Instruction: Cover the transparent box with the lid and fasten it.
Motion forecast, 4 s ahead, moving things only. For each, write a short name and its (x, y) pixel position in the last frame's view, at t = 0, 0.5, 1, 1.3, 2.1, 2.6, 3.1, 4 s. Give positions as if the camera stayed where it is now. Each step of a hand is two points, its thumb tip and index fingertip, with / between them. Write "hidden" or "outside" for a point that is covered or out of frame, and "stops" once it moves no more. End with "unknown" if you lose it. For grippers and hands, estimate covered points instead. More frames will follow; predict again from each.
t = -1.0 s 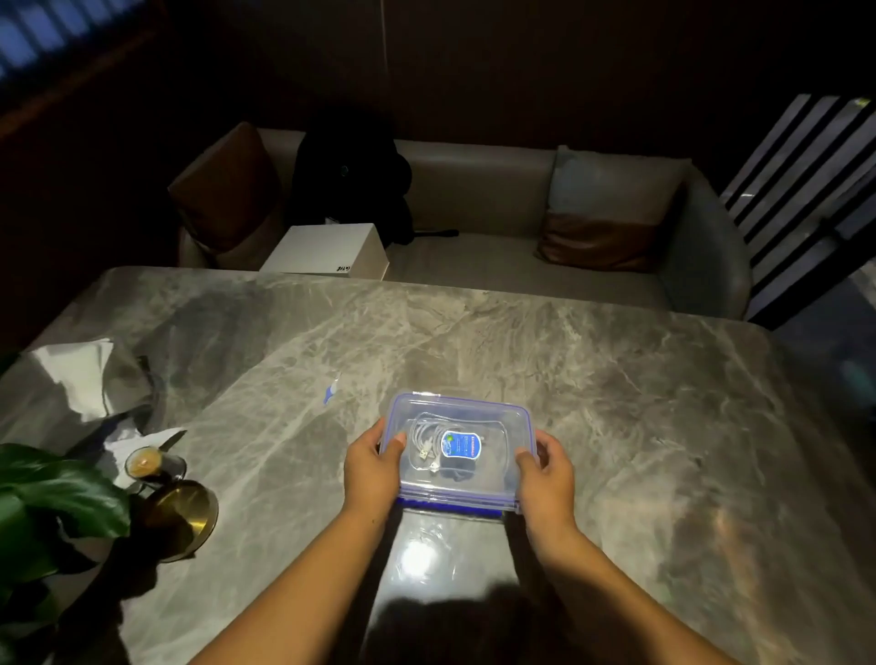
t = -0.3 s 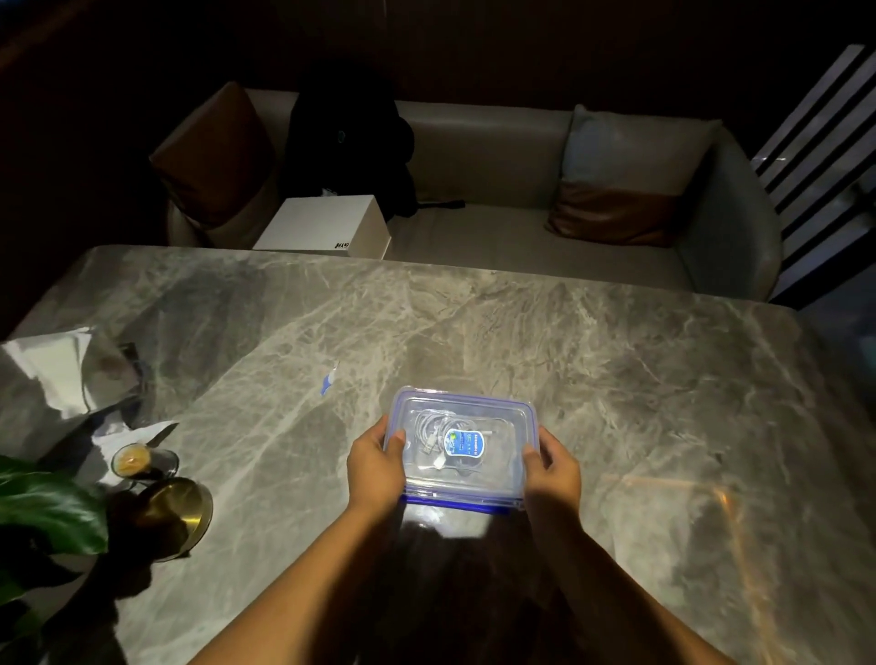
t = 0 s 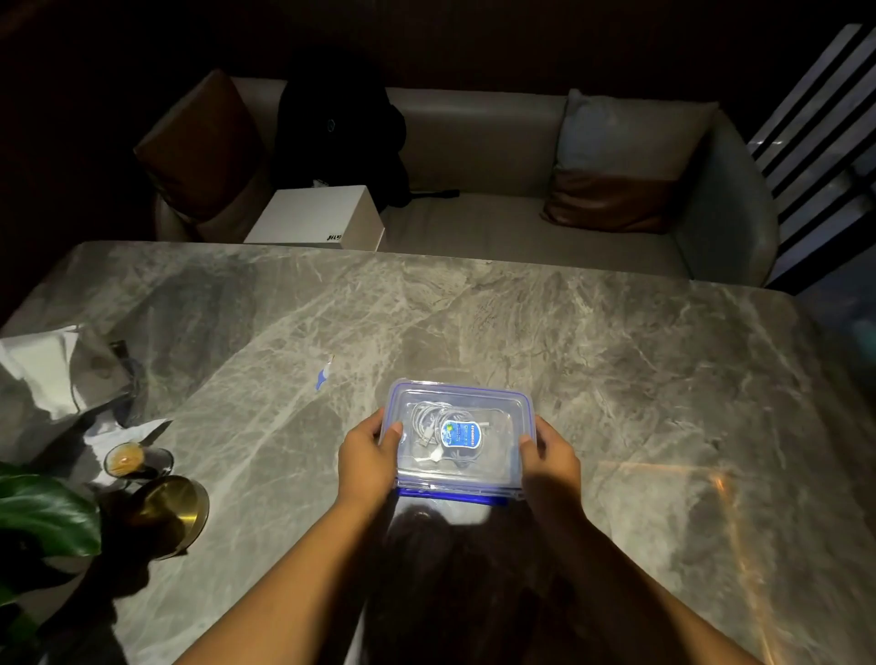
transparent plastic box with blue-trimmed lid: (458, 440) (457, 439) (457, 439) (472, 439) (514, 466) (522, 468) (525, 468) (533, 472)
left hand: (398, 423)/(408, 411) (400, 425)/(389, 414) (402, 425)/(398, 429) (429, 463)/(417, 470) (535, 539)/(529, 527) (510, 523)/(498, 529) (503, 487)/(466, 488) (491, 489)/(486, 450)
right hand: (525, 441)/(513, 422) (522, 437)/(523, 422) (519, 450)/(520, 426) (512, 459)/(525, 456) (547, 487)/(551, 484) (554, 487)/(553, 485) (560, 487)/(562, 479) (570, 492)/(577, 455)

